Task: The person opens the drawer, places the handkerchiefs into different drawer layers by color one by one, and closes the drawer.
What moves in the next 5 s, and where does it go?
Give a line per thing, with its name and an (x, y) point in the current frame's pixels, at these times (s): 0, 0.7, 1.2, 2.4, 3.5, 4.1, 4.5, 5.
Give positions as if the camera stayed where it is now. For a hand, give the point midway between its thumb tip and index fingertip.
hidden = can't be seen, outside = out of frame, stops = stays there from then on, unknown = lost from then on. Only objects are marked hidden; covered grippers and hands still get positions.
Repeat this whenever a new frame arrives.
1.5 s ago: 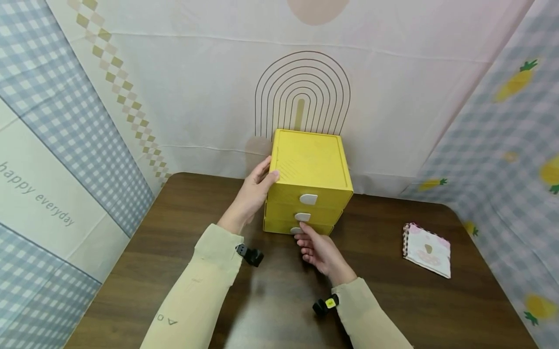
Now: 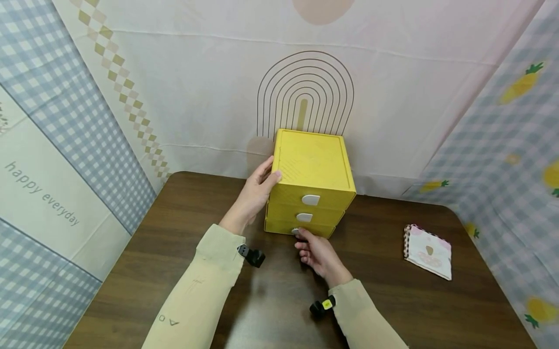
yellow drawer with white handle: (300, 229) (299, 233) (300, 236) (300, 241) (303, 245) (303, 249) stops
right hand: (299, 233) (299, 240) (299, 247) (299, 257) (302, 265) (301, 275) (309, 280) (358, 267)

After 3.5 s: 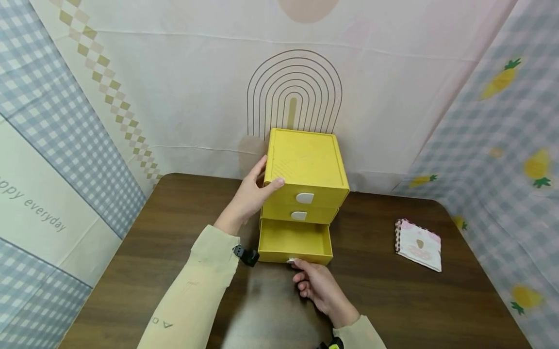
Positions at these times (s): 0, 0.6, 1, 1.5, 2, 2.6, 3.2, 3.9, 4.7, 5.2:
folded pink and white handkerchief: (418, 244) (418, 244) (418, 244) (418, 244) (418, 244) (418, 244) (414, 245) (408, 245) (395, 236) (377, 235)
right hand: (295, 263) (294, 272) (303, 277) (350, 263) (403, 233) (433, 236) (431, 244) (427, 241) (404, 225) (383, 224)

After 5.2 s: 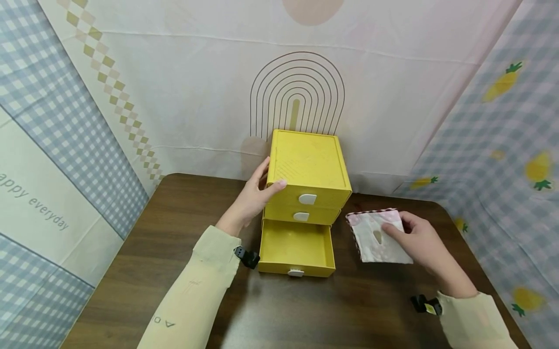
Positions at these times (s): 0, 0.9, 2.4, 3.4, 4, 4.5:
folded pink and white handkerchief: (379, 236) (296, 236) (292, 244) stops
right hand: (385, 225) (304, 224) (305, 233) (303, 237) (292, 260) (292, 280)

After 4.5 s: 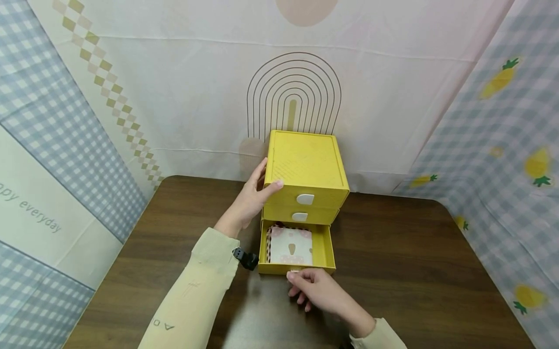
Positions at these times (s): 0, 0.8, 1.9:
yellow drawer with white handle: (296, 249) (297, 246) (296, 231)
right hand: (290, 280) (297, 273) (296, 240)

